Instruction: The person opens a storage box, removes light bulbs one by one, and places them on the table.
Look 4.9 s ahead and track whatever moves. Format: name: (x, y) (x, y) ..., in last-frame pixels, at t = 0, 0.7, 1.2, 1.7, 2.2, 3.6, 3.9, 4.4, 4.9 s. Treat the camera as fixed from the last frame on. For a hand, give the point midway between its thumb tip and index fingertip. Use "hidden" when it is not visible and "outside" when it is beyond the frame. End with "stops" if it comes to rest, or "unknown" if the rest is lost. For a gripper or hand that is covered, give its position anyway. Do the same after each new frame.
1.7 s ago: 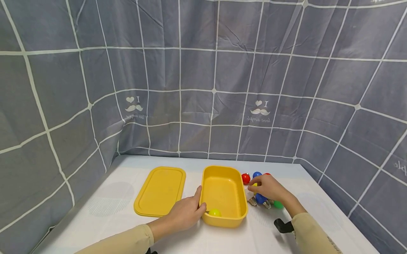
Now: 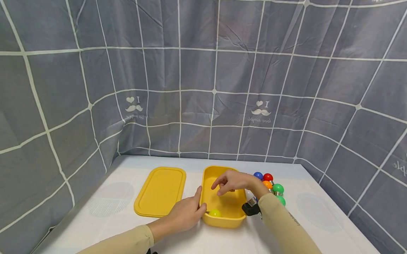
yellow light bulb: (214, 213) (214, 213) (214, 213) (216, 213) (215, 210) (211, 203) stops
right hand: (213, 193) (210, 200) (208, 205) (209, 211) (212, 205) (213, 200) (210, 199) (209, 202) (210, 203)

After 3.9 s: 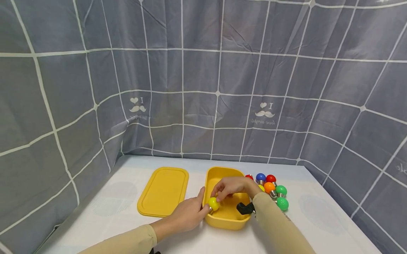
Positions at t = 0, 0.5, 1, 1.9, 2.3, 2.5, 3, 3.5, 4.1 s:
yellow light bulb: (214, 205) (214, 206) (214, 206) (236, 187) (250, 187) (258, 189) (271, 202) (271, 210) (271, 210)
right hand: (212, 200) (211, 204) (212, 204) (236, 187) (251, 188) (258, 190) (270, 203) (270, 211) (268, 211)

